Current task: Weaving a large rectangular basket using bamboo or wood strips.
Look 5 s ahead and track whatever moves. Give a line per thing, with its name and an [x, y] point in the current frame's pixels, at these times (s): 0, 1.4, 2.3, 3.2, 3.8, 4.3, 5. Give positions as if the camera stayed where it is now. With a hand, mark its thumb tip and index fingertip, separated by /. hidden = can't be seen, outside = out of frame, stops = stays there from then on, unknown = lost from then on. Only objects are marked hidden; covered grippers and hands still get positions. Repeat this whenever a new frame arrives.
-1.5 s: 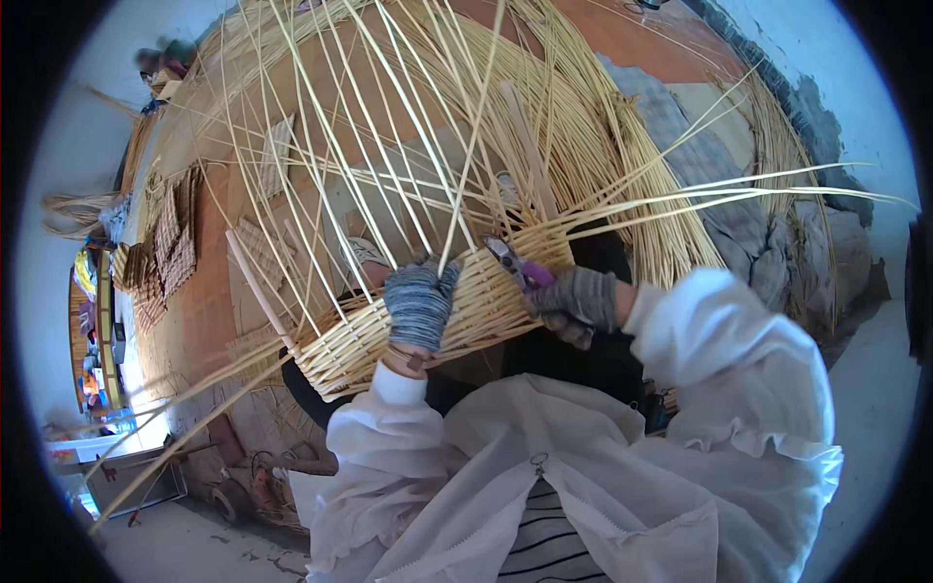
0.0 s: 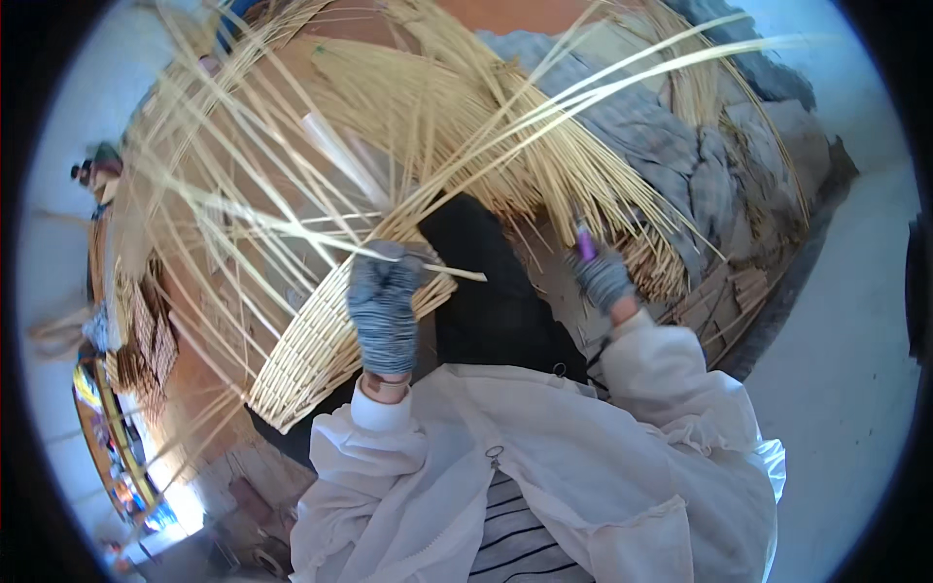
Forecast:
rectangular woven wicker basket: [335, 328] [338, 330] [336, 329] [340, 323] [343, 327] [310, 355] [287, 375]
purple-handled pruning shears: [585, 240] hidden [529, 248] hidden hidden hidden hidden
long pale weaving strip: [292, 230] [436, 109] hidden hidden hidden hidden hidden
left hand: [416, 259]/[420, 255] [388, 232]/[379, 236] [402, 192]/[387, 199] [307, 278]/[317, 270] [343, 287]/[335, 269] [215, 381]/[229, 369] [199, 360]/[214, 350]
right hand: [571, 259]/[584, 246] [408, 97]/[413, 92] [499, 103]/[484, 119] [404, 208]/[405, 192] [415, 192]/[425, 182] [270, 322]/[237, 303] [235, 413]/[229, 401]

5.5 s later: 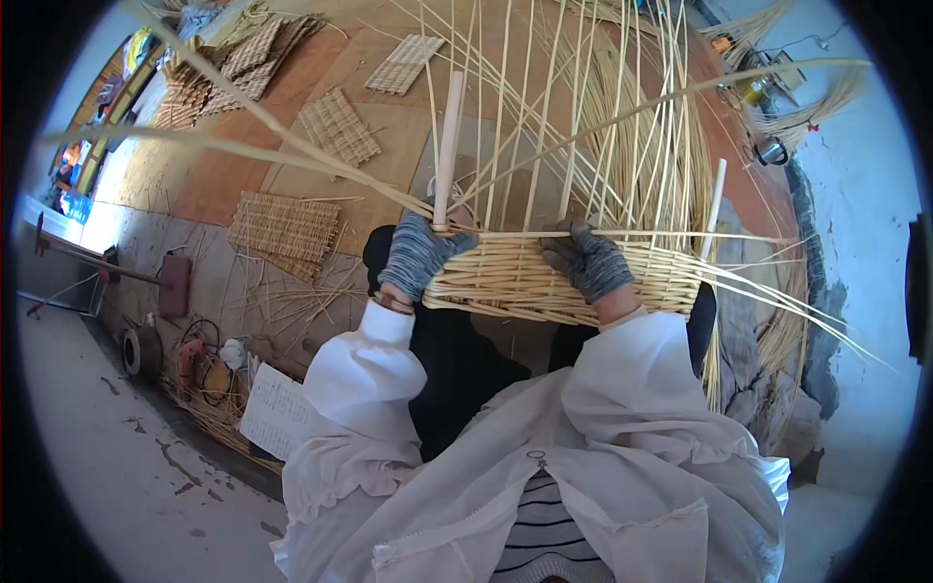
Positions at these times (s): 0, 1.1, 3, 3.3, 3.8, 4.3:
rectangular woven wicker basket: [551, 277] [564, 273] [575, 283] [584, 283] stops
left hand: [474, 242]/[455, 215] [463, 234]/[454, 226] [541, 247]/[531, 226] [569, 198]/[548, 178] [585, 238]/[575, 234] [611, 237]/[579, 235]
right hand: [582, 224]/[566, 226] [486, 166]/[510, 114] [636, 223]/[673, 200] [660, 227]/[666, 211] [674, 246]/[676, 245] [699, 225]/[700, 207]

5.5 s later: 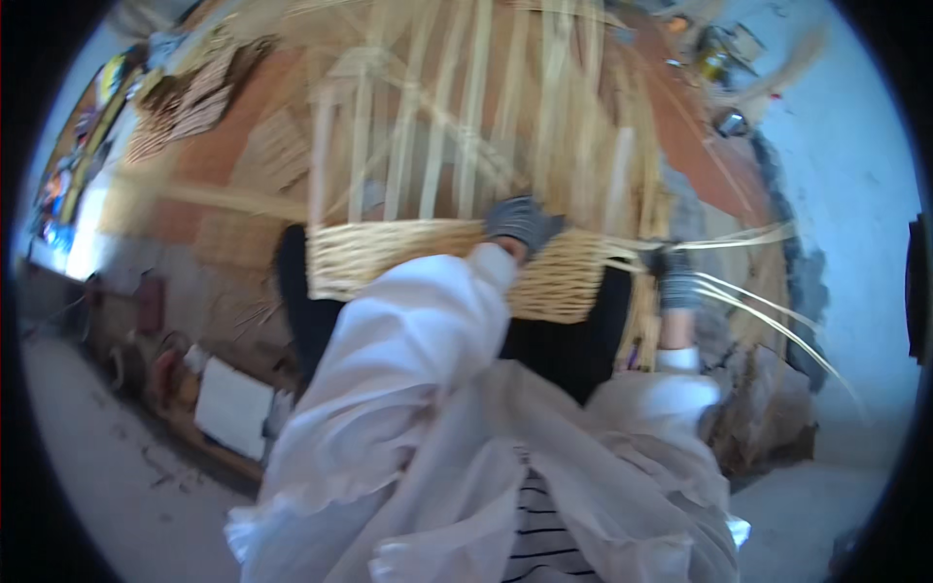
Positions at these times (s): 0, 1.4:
left hand: [567, 225]/[541, 210] [345, 235]/[336, 220]
right hand: [668, 249]/[664, 243] [443, 187]/[440, 187]

